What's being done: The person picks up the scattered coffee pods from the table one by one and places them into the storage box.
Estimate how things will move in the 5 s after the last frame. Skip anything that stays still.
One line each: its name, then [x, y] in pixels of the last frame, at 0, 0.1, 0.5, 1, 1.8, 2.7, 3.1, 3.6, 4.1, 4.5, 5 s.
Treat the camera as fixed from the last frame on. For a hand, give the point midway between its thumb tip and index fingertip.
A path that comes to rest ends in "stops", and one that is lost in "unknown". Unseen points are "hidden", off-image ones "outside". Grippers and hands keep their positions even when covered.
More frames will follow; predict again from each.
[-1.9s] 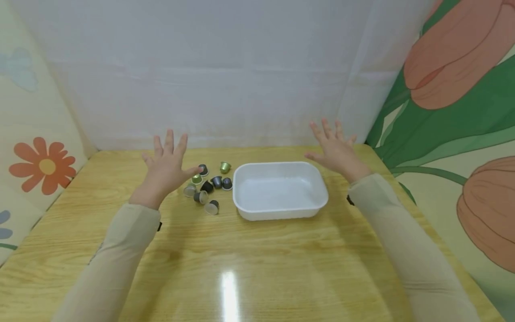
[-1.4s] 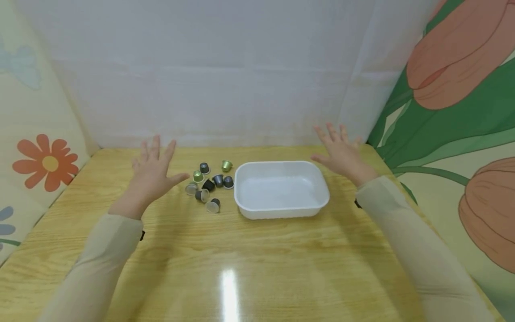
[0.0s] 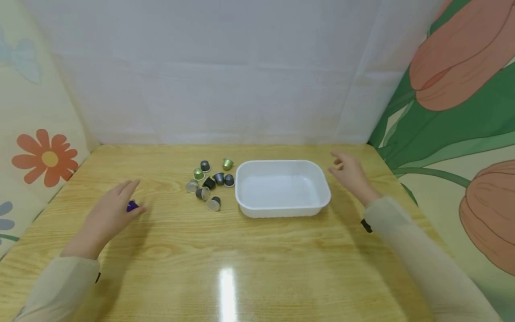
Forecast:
purple coffee pod: [132, 207] [132, 207] [132, 207] [132, 207] [130, 206] [146, 202] [159, 200] [175, 199] [193, 199] [200, 198] [209, 197]
left hand: [135, 194] [134, 197] [129, 203] [124, 206] [125, 206] [142, 202] [155, 200] [171, 199] [188, 199] [196, 199] [205, 197]
right hand: [322, 160] [323, 164] [321, 173] [318, 178] stops

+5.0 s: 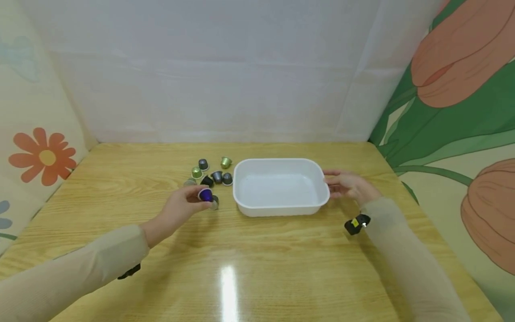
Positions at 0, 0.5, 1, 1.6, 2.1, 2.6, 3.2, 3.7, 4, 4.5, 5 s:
purple coffee pod: [206, 196] [218, 193] [227, 190] [238, 188] [244, 185] [252, 184] [260, 184] [263, 185] [264, 186] [261, 200] [261, 200]
left hand: [202, 196] [214, 194] [222, 190] [232, 188] [238, 185] [246, 185] [253, 186] [256, 187] [257, 186] [249, 178] [231, 179]

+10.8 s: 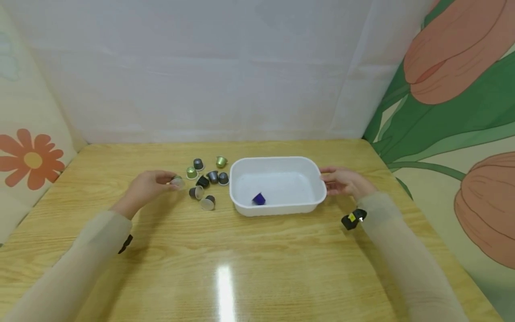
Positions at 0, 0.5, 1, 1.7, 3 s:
green coffee pod with silver lid: [177, 183] [179, 183] [185, 184] [201, 184] [226, 182]
left hand: [170, 180] [172, 181] [179, 180] [192, 180] [218, 180]

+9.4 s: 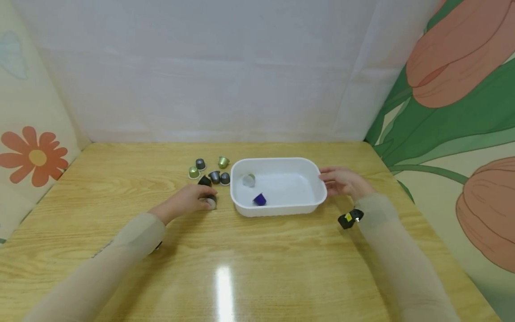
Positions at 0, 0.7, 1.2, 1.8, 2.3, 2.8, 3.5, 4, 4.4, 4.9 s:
dark gray coffee pod with silver lid: [210, 202] [210, 200] [212, 194] [217, 188] [226, 186] [236, 185] [250, 180] [260, 183] [262, 181] [270, 181]
left hand: [206, 199] [206, 197] [206, 193] [212, 186] [220, 184] [230, 182] [241, 178] [252, 181] [255, 179] [262, 179]

